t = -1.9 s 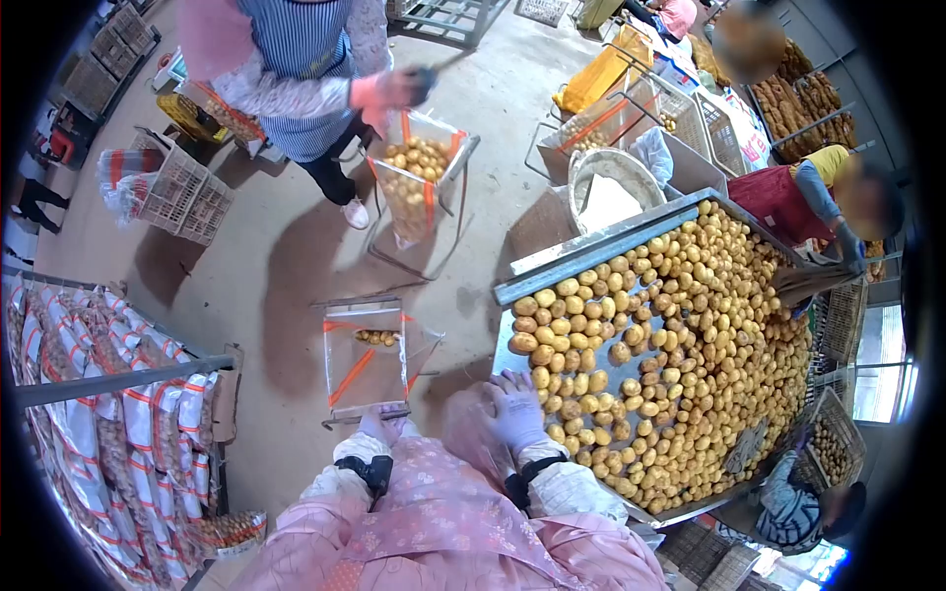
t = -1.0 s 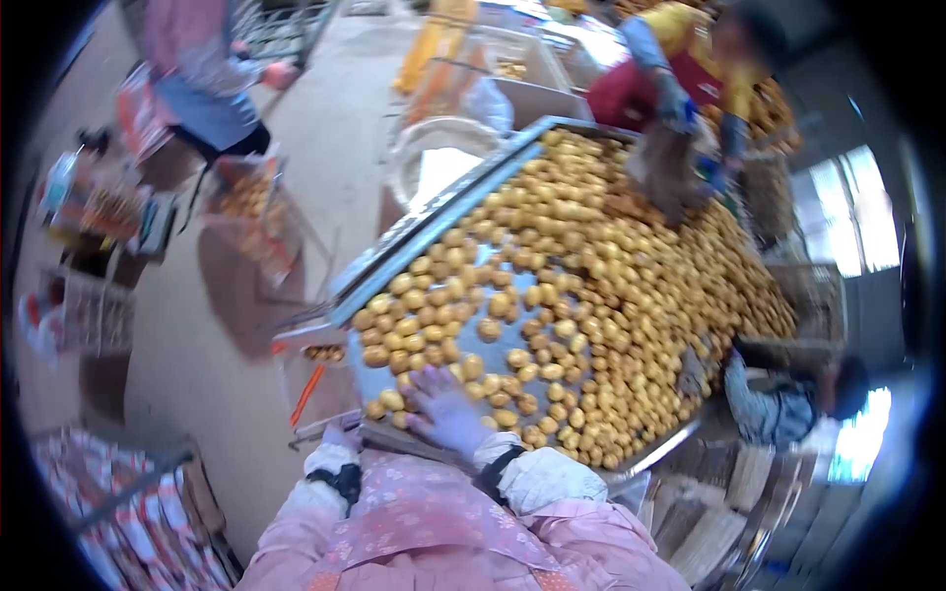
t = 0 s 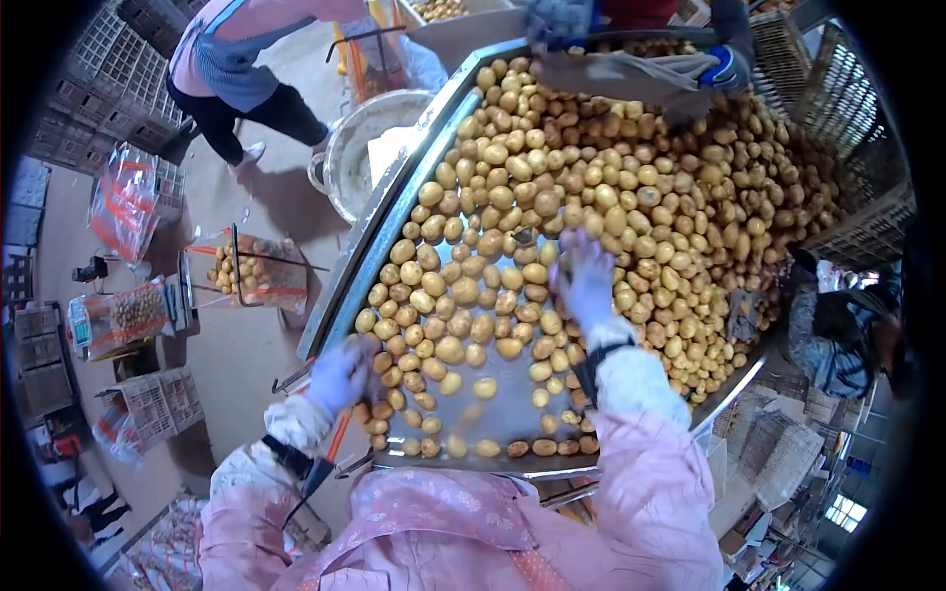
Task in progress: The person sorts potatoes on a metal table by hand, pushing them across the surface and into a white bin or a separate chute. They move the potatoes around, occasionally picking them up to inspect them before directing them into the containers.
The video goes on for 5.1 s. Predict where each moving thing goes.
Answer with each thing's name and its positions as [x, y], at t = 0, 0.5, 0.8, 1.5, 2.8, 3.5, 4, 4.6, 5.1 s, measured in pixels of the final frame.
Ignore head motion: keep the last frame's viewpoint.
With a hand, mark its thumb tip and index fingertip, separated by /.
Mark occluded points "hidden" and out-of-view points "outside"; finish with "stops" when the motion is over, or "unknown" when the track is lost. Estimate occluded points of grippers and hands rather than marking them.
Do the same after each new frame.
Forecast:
left hand: [370, 362]/[372, 345] [425, 436]/[440, 412] [432, 305]/[435, 284] [414, 359]/[410, 339] [403, 447]/[417, 432] [358, 387]/[364, 374] [401, 419]/[418, 400] [399, 442]/[419, 432] [387, 439]/[400, 415]
right hand: [552, 268]/[564, 236] [556, 447]/[553, 424] [545, 415]/[579, 403] [482, 305]/[478, 290] [585, 503]/[615, 493] [489, 316]/[487, 292] [500, 376]/[512, 350] [651, 505]/[671, 500] [507, 417]/[505, 390]

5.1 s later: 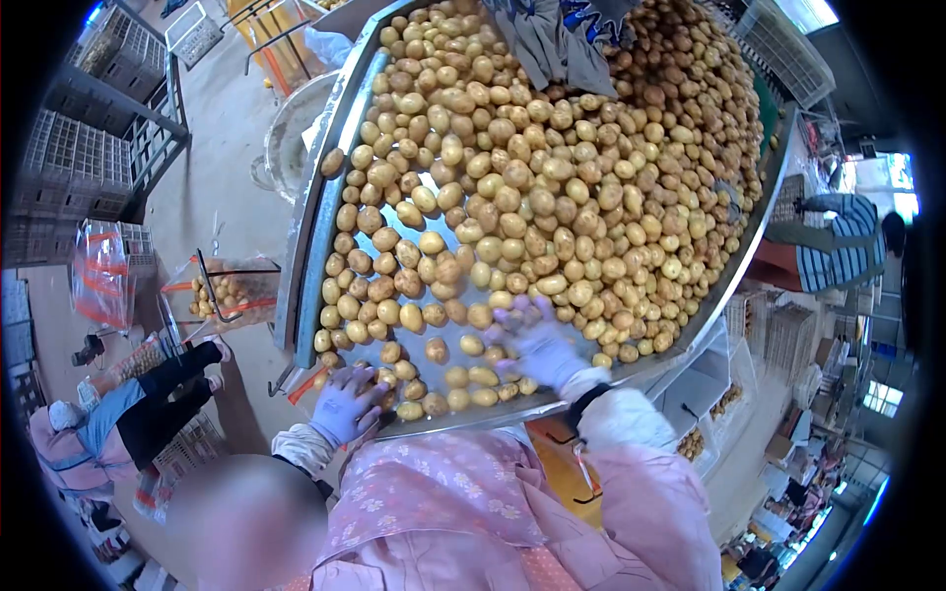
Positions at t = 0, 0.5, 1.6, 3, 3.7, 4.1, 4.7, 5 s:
left hand: [379, 407]/[385, 379] [432, 300]/[440, 285] [427, 398]/[440, 378] [408, 362]/[411, 331] [419, 324]/[407, 288] [415, 378]/[424, 349] [382, 301]/[376, 270] [371, 305]/[365, 275]
right hand: [497, 355]/[486, 327] [514, 294]/[512, 263] [618, 399]/[627, 383] [449, 368]/[448, 338] [473, 361]/[458, 331] [479, 338]/[489, 299] [461, 357]/[447, 325] [518, 296]/[520, 267]

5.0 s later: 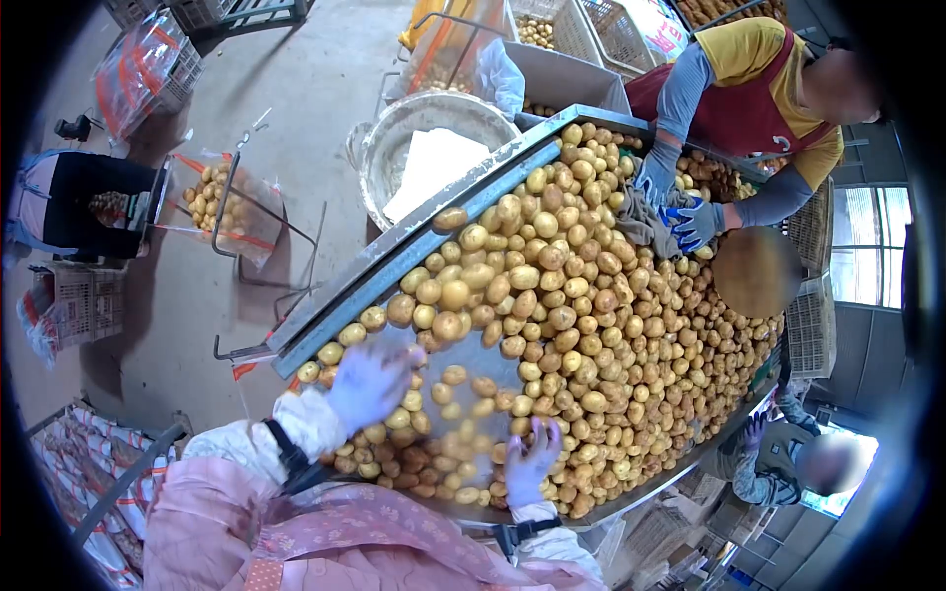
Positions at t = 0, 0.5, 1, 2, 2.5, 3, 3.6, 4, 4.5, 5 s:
left hand: [400, 381]/[414, 355] [383, 373]/[389, 349] [364, 389]/[368, 394] [374, 467]/[398, 450] [413, 473]/[424, 462] [371, 389]/[384, 367] [414, 440]/[444, 409] [334, 459]/[359, 451] [446, 419]/[472, 405] [355, 394]/[374, 375]
right hand: [513, 436]/[531, 417] [451, 315]/[458, 289] [446, 416]/[459, 377] [438, 492]/[462, 479] [540, 499]/[566, 493] [564, 425]/[593, 418] [498, 480]/[517, 463] [475, 474]/[492, 448] [511, 455]/[521, 435] [430, 456]/[425, 438]

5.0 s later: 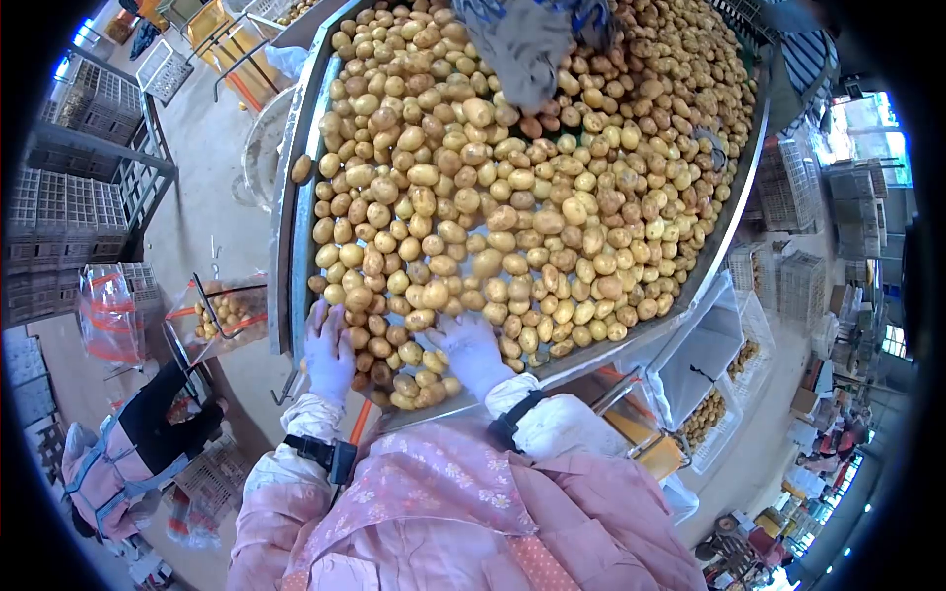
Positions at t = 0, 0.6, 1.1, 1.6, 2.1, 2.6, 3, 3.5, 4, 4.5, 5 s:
left hand: [345, 338]/[343, 312] [454, 317]/[461, 300] [441, 286]/[444, 274] [460, 406]/[480, 385] [406, 366]/[405, 335] [365, 326]/[354, 296] [428, 352]/[427, 338] [445, 392]/[457, 364] [379, 300]/[381, 274] [369, 285]/[368, 252] [384, 393]/[386, 365]
right hand: [452, 346]/[435, 333] [679, 399]/[690, 394] [490, 362]/[500, 329] [602, 397]/[610, 384] [439, 342]/[440, 309] [412, 247]/[414, 205] [462, 375]/[461, 342] [526, 326]/[540, 296] [448, 298]/[437, 283] [728, 383]/[744, 376] [491, 319]/[486, 282]

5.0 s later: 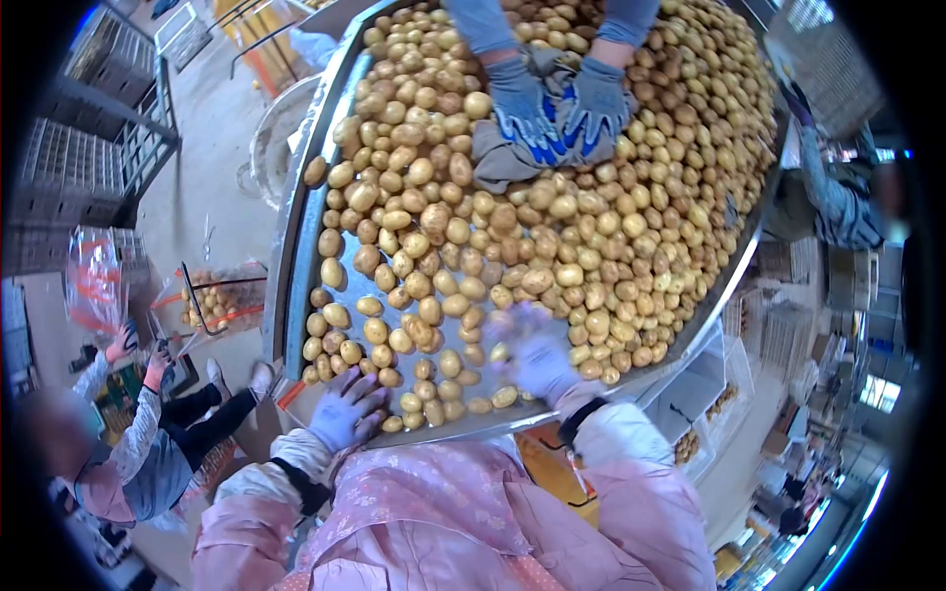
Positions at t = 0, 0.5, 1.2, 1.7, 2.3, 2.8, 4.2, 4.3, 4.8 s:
left hand: [377, 414]/[382, 387] [423, 306]/[422, 266] [410, 317]/[417, 293] [443, 346]/[440, 327] [444, 362]/[448, 345] [383, 371]/[378, 356] [423, 297]/[422, 267] [413, 328]/[414, 300] [429, 360]/[435, 335]
right hand: [492, 352]/[491, 315] [481, 364]/[472, 328] [482, 305]/[475, 281] [524, 336]/[524, 315] [641, 423]/[653, 412] [455, 295]/[462, 246] [447, 249]/[434, 227] [441, 256]/[435, 237] [682, 367]/[708, 358]

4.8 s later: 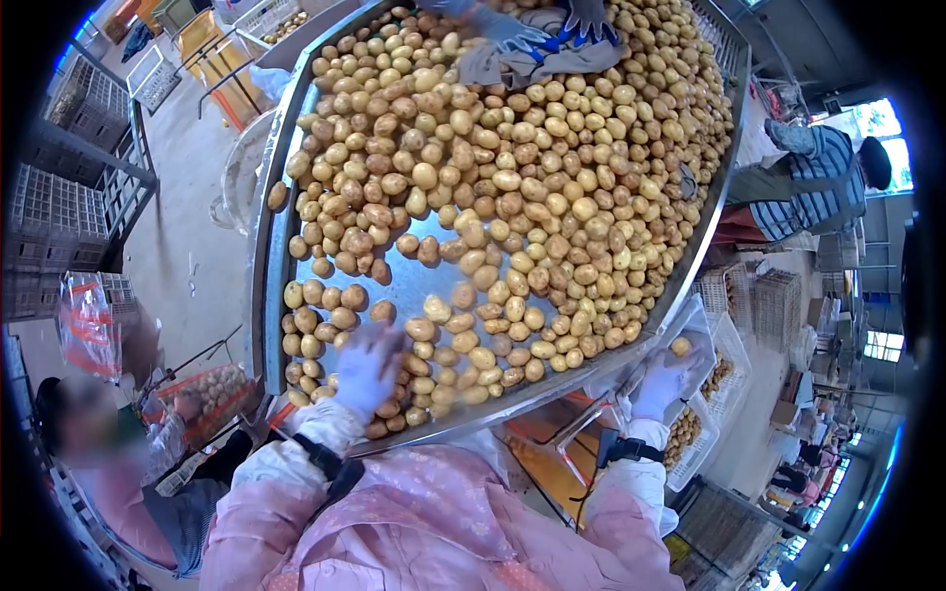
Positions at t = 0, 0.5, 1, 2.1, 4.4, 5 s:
left hand: [395, 358]/[398, 333] [372, 353]/[375, 334] [387, 343]/[372, 296] [353, 368]/[345, 340] [399, 322]/[407, 296] [372, 400]/[377, 369]
right hand: [654, 339]/[681, 327] [489, 334]/[491, 298] [444, 343]/[444, 317] [683, 394]/[688, 391] [546, 392]/[550, 381] [368, 310]/[379, 262]

